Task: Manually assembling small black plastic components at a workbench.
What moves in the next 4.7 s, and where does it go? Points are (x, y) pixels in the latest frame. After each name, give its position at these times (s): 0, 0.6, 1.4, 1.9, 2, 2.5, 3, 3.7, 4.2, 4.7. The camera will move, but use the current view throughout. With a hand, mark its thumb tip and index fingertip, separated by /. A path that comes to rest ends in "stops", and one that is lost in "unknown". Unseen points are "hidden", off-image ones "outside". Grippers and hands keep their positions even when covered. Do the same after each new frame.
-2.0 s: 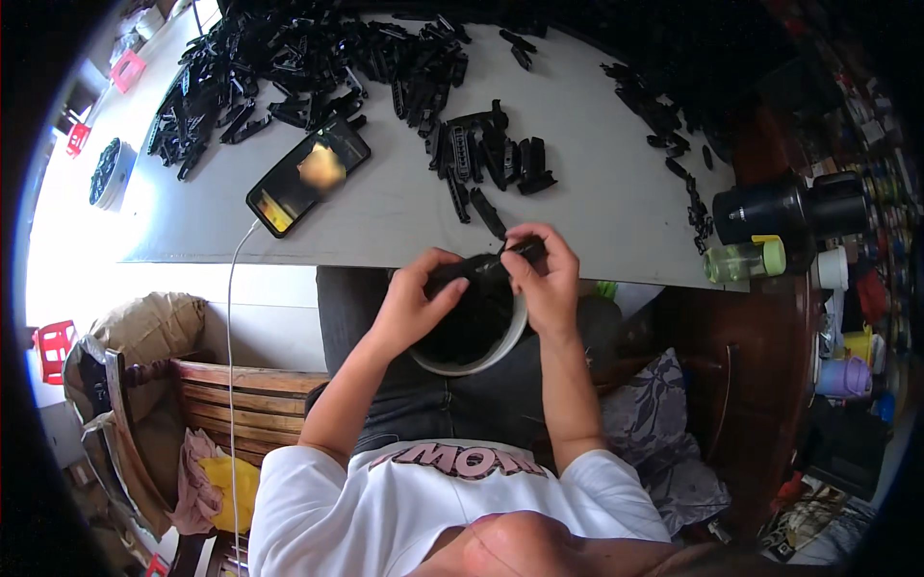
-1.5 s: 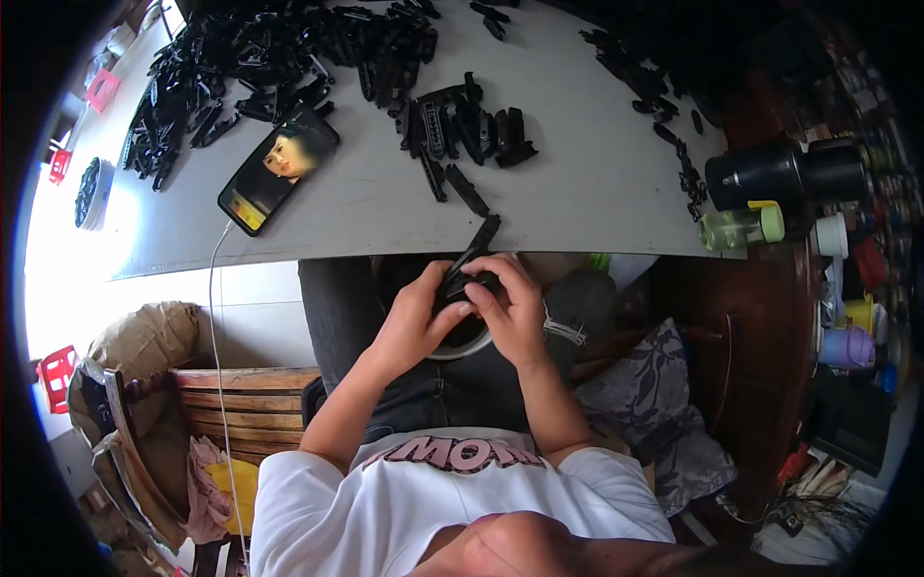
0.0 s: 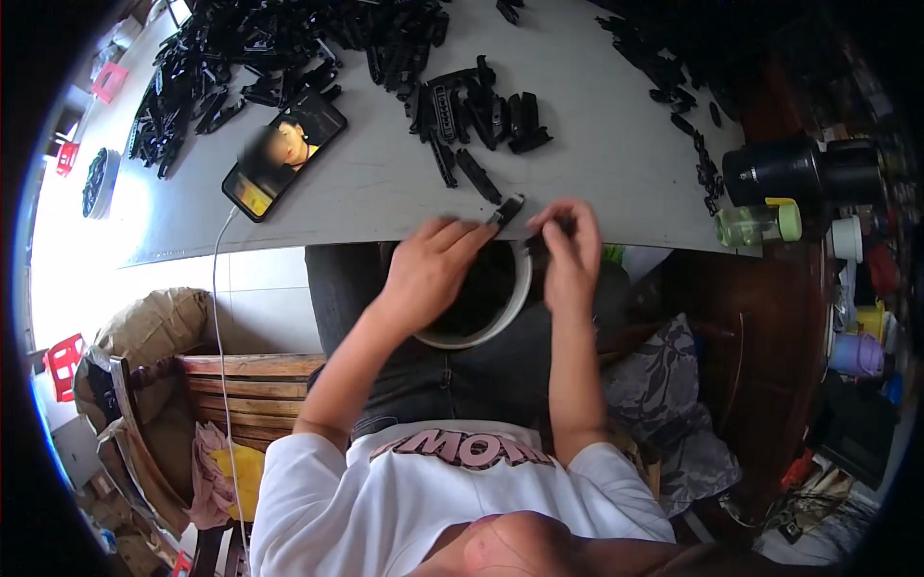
long black plastic housing: (504, 215) (533, 213) (518, 231) (485, 234) (480, 236) hidden hidden hidden hidden hidden
short black plastic cover: (530, 141) (529, 151) (567, 168) (508, 240) (504, 246) hidden hidden hidden hidden hidden
short black plastic cover: (528, 113) (549, 126) (549, 130) (549, 130) (549, 130) (549, 130) (566, 137) (492, 258) (471, 274) hidden
long black plastic housing: (443, 162) (443, 162) (443, 162) (443, 162) (443, 162) (431, 180) (420, 198) (470, 242) (453, 276) hidden
left hand: (471, 262)/(498, 231) (447, 225)/(480, 199) (501, 237)/(508, 219) (492, 259)/(483, 224) (490, 266)/(486, 234) (446, 196)/(464, 164) (422, 218)/(415, 182) (481, 268)/(479, 235) (459, 299)/(467, 266) (472, 194)/(475, 172)
right hand: (544, 226)/(544, 206) (534, 165)/(538, 144) (562, 170)/(570, 152) (506, 240)/(499, 228) (496, 251)/(498, 227) (558, 173)/(563, 174) (552, 149)/(563, 136) (487, 254)/(487, 231) (468, 278)/(470, 253) (521, 116)/(530, 98)

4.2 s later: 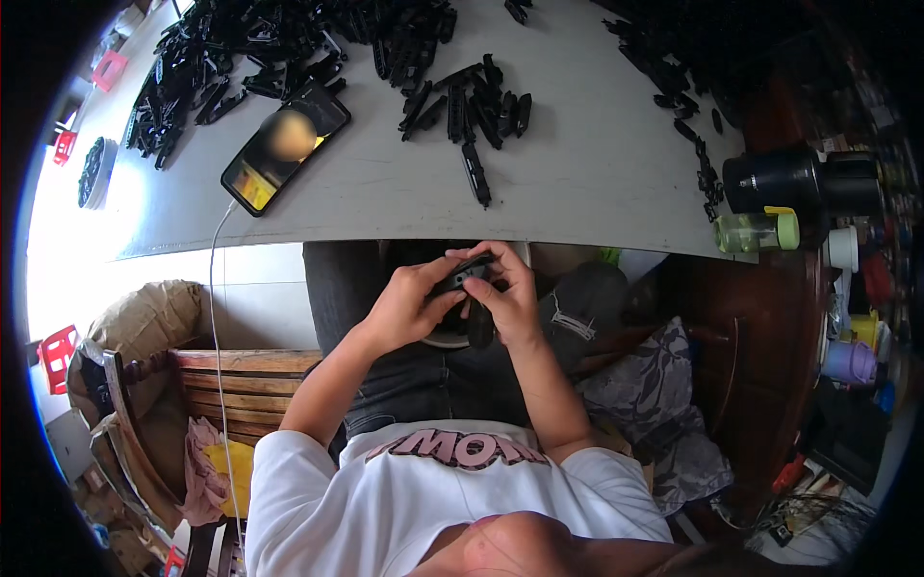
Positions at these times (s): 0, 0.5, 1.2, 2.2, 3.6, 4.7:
long black plastic housing: (475, 173) (469, 171) (455, 208) hidden hidden hidden
short black plastic cover: (523, 114) (522, 111) (500, 210) hidden hidden hidden
bunch of short black plastic covers: (653, 62) (653, 62) (653, 62) (653, 62) (653, 62) (626, 48)
left hand: (459, 299)/(467, 265) (474, 193)/(478, 170) (457, 238)/(453, 200) (421, 136)/(411, 115) (447, 206)/(453, 185) (448, 24)/outside
right hand: (469, 278)/(471, 252) (525, 116)/(535, 97) (508, 218)/(516, 185) (509, 118)/(524, 119) (476, 258)/(482, 236) (626, 57)/(634, 49)

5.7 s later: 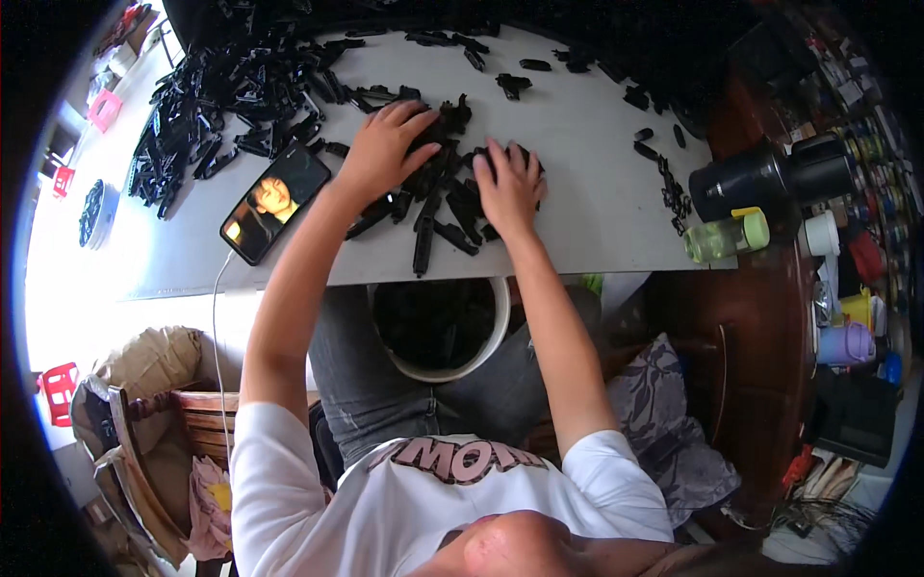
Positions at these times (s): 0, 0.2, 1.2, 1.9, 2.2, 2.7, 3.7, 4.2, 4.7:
long black plastic housing: (456, 238) (456, 238) (456, 238) (441, 243) (420, 247) (434, 286) hidden hidden hidden
long black plastic housing: hidden hidden (461, 219) (461, 219) (461, 219) (461, 219) (461, 219) (423, 241) (454, 283)
left hand: (435, 153)/(435, 121) (420, 239)/(404, 215) (447, 305)/(440, 276) (447, 266)/(446, 236) (418, 261)/(411, 235) (435, 287)/(440, 283) (469, 267)/(468, 238) (428, 266)/(420, 239) (457, 310)/(453, 279)
right hand: (482, 162)/(494, 143) (534, 187)/(530, 171) (456, 302)/(455, 281) (531, 209)/(540, 199) (532, 197)/(540, 180) (457, 308)/(454, 287) (519, 240)/(524, 239) (512, 237)/(512, 216) (463, 296)/(474, 272)

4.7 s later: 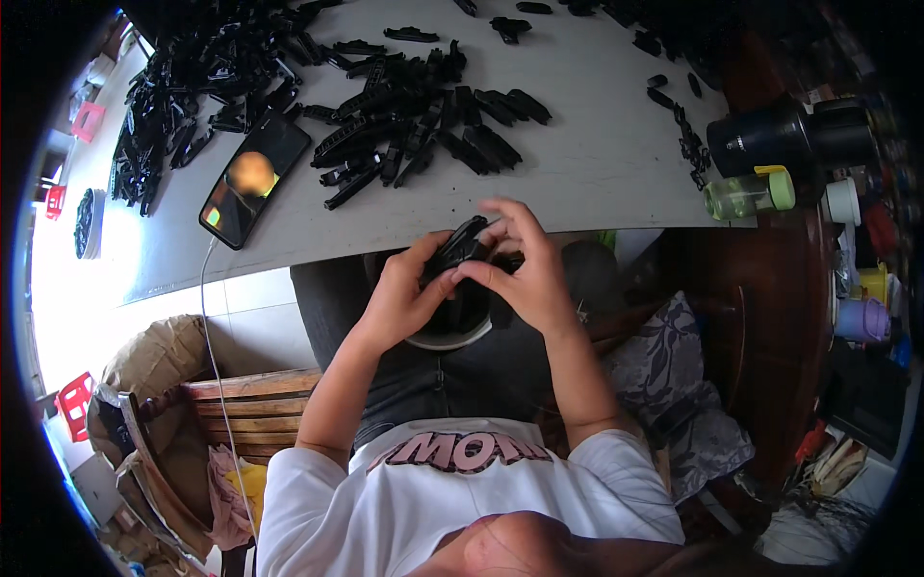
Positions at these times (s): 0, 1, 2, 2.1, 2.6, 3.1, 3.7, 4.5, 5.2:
long black plastic housing: (462, 153) (462, 153) (462, 153) (464, 152) (424, 178) (454, 220) (464, 246) hidden hidden
short black plastic cover: (500, 146) (500, 146) (500, 146) (502, 148) (514, 185) (492, 229) (482, 253) hidden hidden
long black plastic housing: (352, 188) (352, 188) (352, 188) (352, 188) (352, 188) (352, 188) (352, 188) (341, 189) (393, 208)
left hand: (461, 276)/(455, 240) (413, 178)/(394, 162) (468, 204)/(467, 168) (470, 179)/(468, 145) (429, 187)/(425, 149) (463, 242)/(461, 212) (465, 273)/(472, 235) (340, 215)/(336, 192) (390, 220)/(392, 206)
right hand: (467, 260)/(478, 232) (500, 153)/(507, 123) (515, 182)/(528, 159) (511, 154)/(527, 131) (511, 187)/(504, 167) (471, 221)/(475, 205) (468, 256)/(473, 215) (511, 109)/(514, 96) (472, 210)/(474, 173)

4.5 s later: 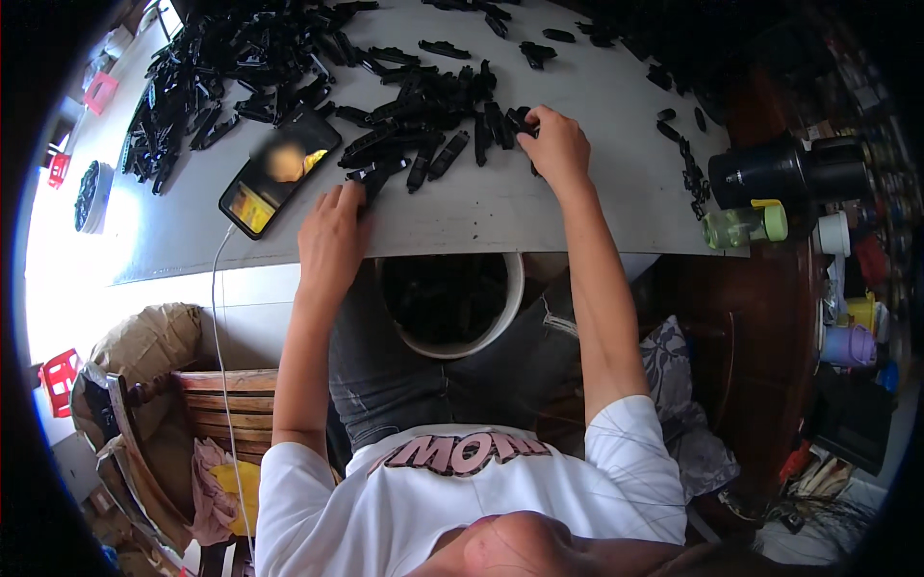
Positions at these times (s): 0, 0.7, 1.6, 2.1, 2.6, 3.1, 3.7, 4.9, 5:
long black plastic housing: (367, 192) (419, 215) (453, 236) (448, 278) hidden hidden hidden hidden hidden
long black plastic housing: hidden (370, 174) (370, 174) (370, 174) (370, 174) (370, 174) (370, 174) (442, 223) (449, 230)
short black plastic cover: hidden hidden hidden hidden (506, 139) (506, 139) (506, 139) (475, 235) (482, 232)
left hand: (362, 217)/(361, 193) (415, 226)/(416, 214) (453, 265)/(445, 235) (446, 296)/(443, 269) (431, 295)/(434, 279) (431, 297)/(435, 283) (411, 275)/(419, 261) (434, 232)/(447, 222) (448, 246)/(451, 224)
right hand: (532, 132)/(536, 119) (496, 224)/(499, 190) (465, 263)/(469, 237) (462, 272)/(466, 247) (509, 147)/(520, 147) (520, 178)/(538, 165) (535, 158)/(551, 139) (480, 229)/(478, 209) (471, 237)/(478, 209)

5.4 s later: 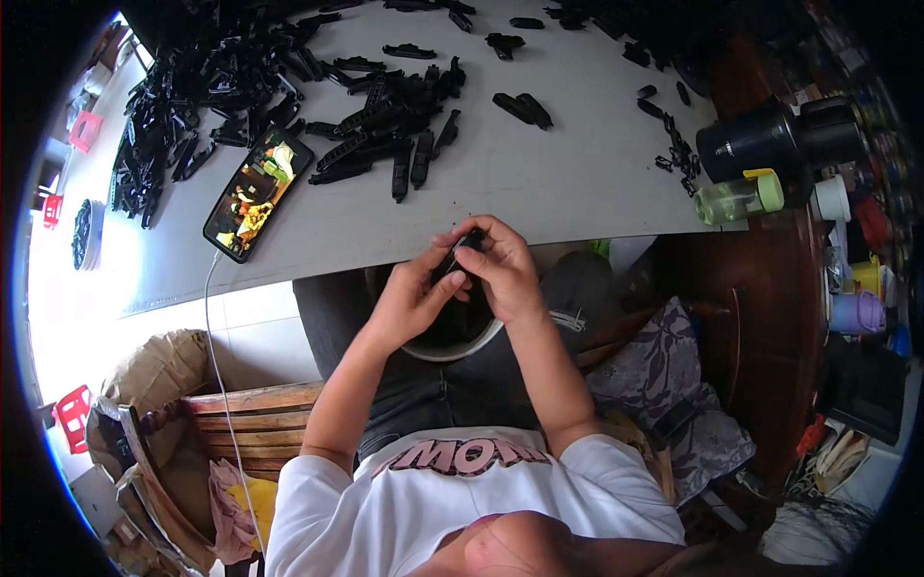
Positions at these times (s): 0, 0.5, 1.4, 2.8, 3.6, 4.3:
long black plastic housing: (401, 173) (403, 169) (425, 231) hidden hidden hidden
long black plastic housing: (422, 159) (422, 159) (422, 159) (431, 197) hidden hidden
short black plastic cover: (513, 108) (497, 110) (443, 235) hidden hidden hidden
short black plastic cover: (534, 111) (534, 111) (534, 111) (509, 188) hidden hidden
left hand: (456, 274)/(460, 245) (395, 193)/(384, 179) (446, 261)/(420, 218) (444, 211)/(432, 194) (418, 220)/(415, 192) (347, 205)/(343, 186)
right hand: (460, 249)/(457, 224) (505, 123)/(505, 107) (451, 237)/(453, 223) (507, 172)/(503, 167) (492, 137)/(496, 125) (497, 126)/(492, 104)

